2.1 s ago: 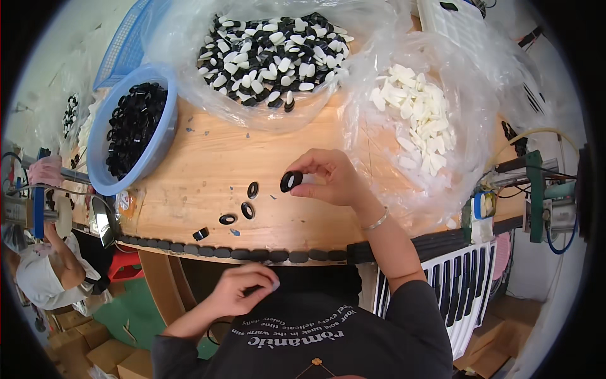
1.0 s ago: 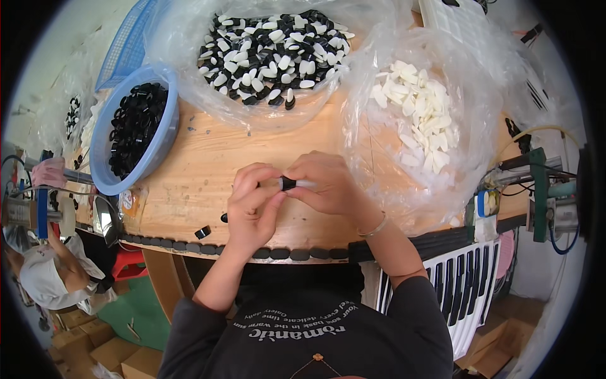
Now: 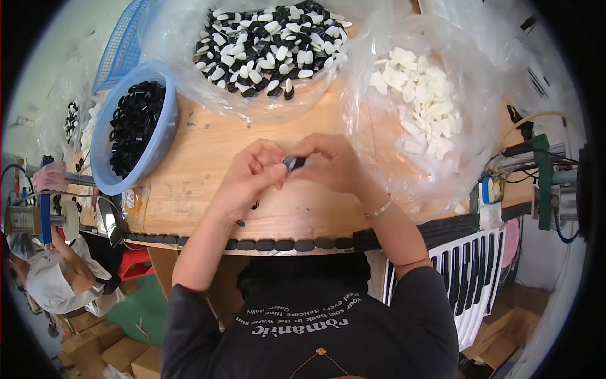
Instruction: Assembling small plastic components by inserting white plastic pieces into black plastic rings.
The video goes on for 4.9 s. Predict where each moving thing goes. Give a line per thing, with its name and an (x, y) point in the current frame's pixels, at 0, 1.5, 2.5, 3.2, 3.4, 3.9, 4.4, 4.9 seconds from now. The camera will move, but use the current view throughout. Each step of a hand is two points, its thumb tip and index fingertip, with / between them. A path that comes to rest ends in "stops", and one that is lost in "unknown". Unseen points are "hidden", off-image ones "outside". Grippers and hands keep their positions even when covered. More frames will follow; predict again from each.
black plastic ring: (294, 163) (292, 133) (297, 134) (303, 132) (304, 133) (301, 133) stops
white plastic piece: hidden hidden (311, 136) (291, 129) (309, 136) (289, 135) (286, 137) (290, 140)
left hand: (283, 168)/(281, 156) (292, 142)/(292, 125) (295, 143)/(289, 122) (284, 130)/(284, 122) (290, 139)/(293, 135) (292, 143)/(292, 133) (291, 143)/(291, 134) (292, 147)/(294, 140)
right hand: (293, 174)/(295, 160) (414, 153)/(411, 145) (304, 143)/(301, 135) (304, 141)/(319, 126) (302, 144)/(317, 132) (303, 140)/(314, 132) (301, 143)/(306, 135) (303, 146)/(307, 136)

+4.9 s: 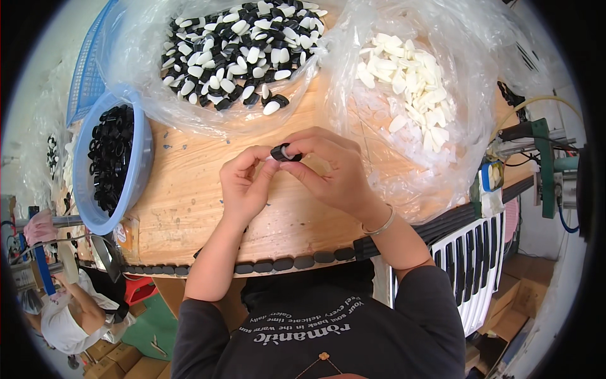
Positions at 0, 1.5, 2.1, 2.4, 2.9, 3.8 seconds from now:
black plastic ring: (283, 153) (264, 153) (282, 160) (279, 160) (275, 159) (282, 171)
small translucent plastic insert: hidden hidden (295, 156) (292, 158) (282, 162) hidden
left hand: (276, 163)/(277, 155) (277, 166)/(250, 138) (291, 167)/(270, 149) (289, 166)/(269, 150) (282, 166)/(264, 152) (284, 170)/(276, 163)
right hand: (287, 164)/(290, 153) (389, 125)/(390, 124) (305, 152)/(315, 140) (294, 162)/(304, 162) (285, 170)/(293, 170) (284, 173)/(281, 165)

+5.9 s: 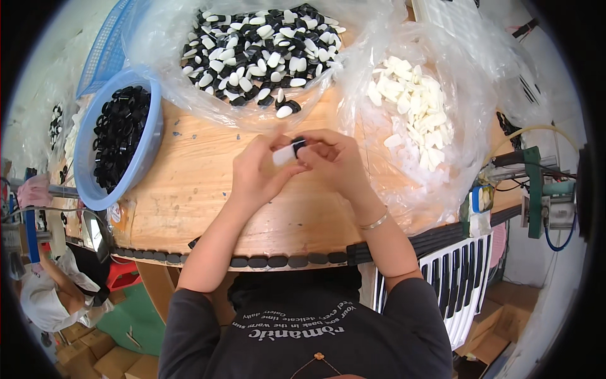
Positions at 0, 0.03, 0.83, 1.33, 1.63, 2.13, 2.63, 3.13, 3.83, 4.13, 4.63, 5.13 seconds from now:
black plastic ring: hidden hidden hidden (284, 166) (278, 149) (283, 159) (282, 161) (284, 150) (278, 150) (288, 158) (292, 156) (296, 155)
white plastic piece: (393, 141) (393, 141) (392, 139) (391, 138) (386, 122) (292, 160) (293, 165) (295, 157) (290, 156) (302, 162) (306, 160) (310, 161)
left hand: (295, 159)/(290, 141) (293, 156)/(288, 142) (237, 215)/(243, 199) (283, 166)/(289, 161) (285, 153)/(285, 146) (283, 167)/(282, 153) (287, 169)/(288, 152) (276, 157)/(273, 148) (276, 158)/(277, 140) (280, 165)/(280, 146) (276, 163)/(277, 158) (280, 165)/(282, 158)
right hand: (299, 153)/(295, 136) (302, 151)/(298, 135) (328, 64)/(335, 50) (397, 145)/(395, 135) (385, 134)/(388, 127) (305, 165)/(296, 158) (292, 171)/(289, 164) (287, 160)/(288, 152) (298, 159)/(293, 152) (292, 172)/(285, 158) (293, 168)/(286, 159) (292, 167)/(295, 153)

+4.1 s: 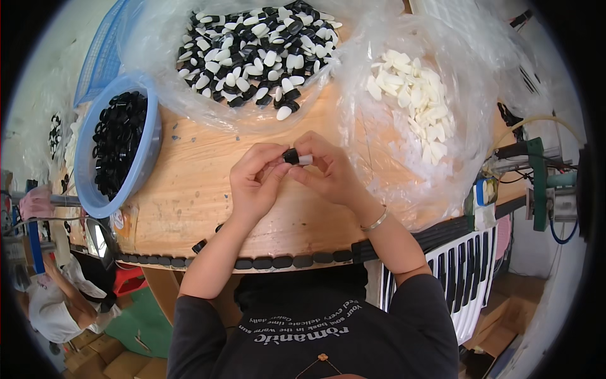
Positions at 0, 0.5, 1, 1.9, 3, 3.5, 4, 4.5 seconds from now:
black plastic ring: (291, 156) (295, 154) (299, 154) (298, 158) (296, 172) (293, 174) (305, 151) (268, 157)
white plastic piece: (305, 160) (309, 158) (314, 158) (284, 160) (295, 171) (292, 173) (296, 161) (262, 165)
left hand: (284, 164)/(283, 144) (279, 162)/(280, 157) (283, 164)/(285, 156) (279, 159)/(281, 151) (288, 177)/(291, 171) (287, 174)/(290, 168) (296, 173)/(287, 142) (274, 164)/(263, 138)
right hand: (296, 171)/(288, 157) (296, 167)/(289, 157) (295, 166)/(298, 151) (293, 169)/(310, 152) (294, 178)/(301, 170) (293, 180)/(299, 174) (300, 165)/(313, 155) (325, 149)/(327, 142)

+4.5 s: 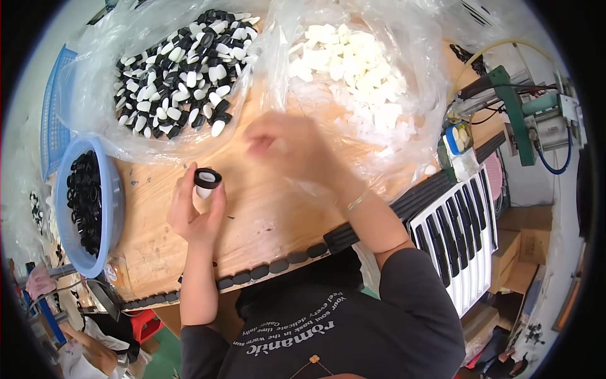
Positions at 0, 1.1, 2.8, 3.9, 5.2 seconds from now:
black plastic ring: (207, 178) (230, 186) (231, 174) (241, 175) hidden
black plastic ring: (182, 277) (182, 277) (182, 277) (182, 277) (188, 261)
white plastic piece: (205, 188) (230, 185) (230, 175) (233, 182) hidden
left hand: (217, 182)/(195, 163) (240, 187)/(215, 172) (240, 182)/(221, 160) (244, 183)/(235, 160) (197, 260)/(188, 246)
right hand: (260, 152)/(259, 144) (244, 183)/(242, 178) (275, 129)/(270, 128) (239, 174)/(239, 165) (336, 43)/(336, 41)

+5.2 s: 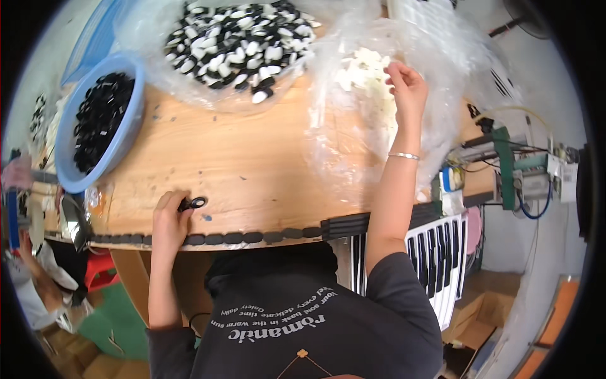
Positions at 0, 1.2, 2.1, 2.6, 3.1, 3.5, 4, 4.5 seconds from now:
black plastic ring: (183, 206) (260, 114) (261, 120) (269, 120) (275, 124) (278, 123) (273, 122) (279, 119)
white plastic piece: hidden (274, 120) (282, 130) (274, 130) (270, 133) (269, 133) (254, 134) (263, 130)
left hand: (190, 210)/(189, 193) (256, 128)/(255, 112) (256, 131)/(256, 124) (258, 129)/(261, 124) (259, 139)/(264, 132) (260, 140)/(264, 131) (257, 140)/(259, 131) (261, 133)/(259, 112)
right hand: (384, 67)/(383, 66) (277, 124)/(278, 116) (266, 138)/(265, 118) (269, 137)/(281, 120) (270, 138)/(279, 121) (269, 141)/(276, 120) (268, 140)/(272, 130) (267, 142)/(273, 124)

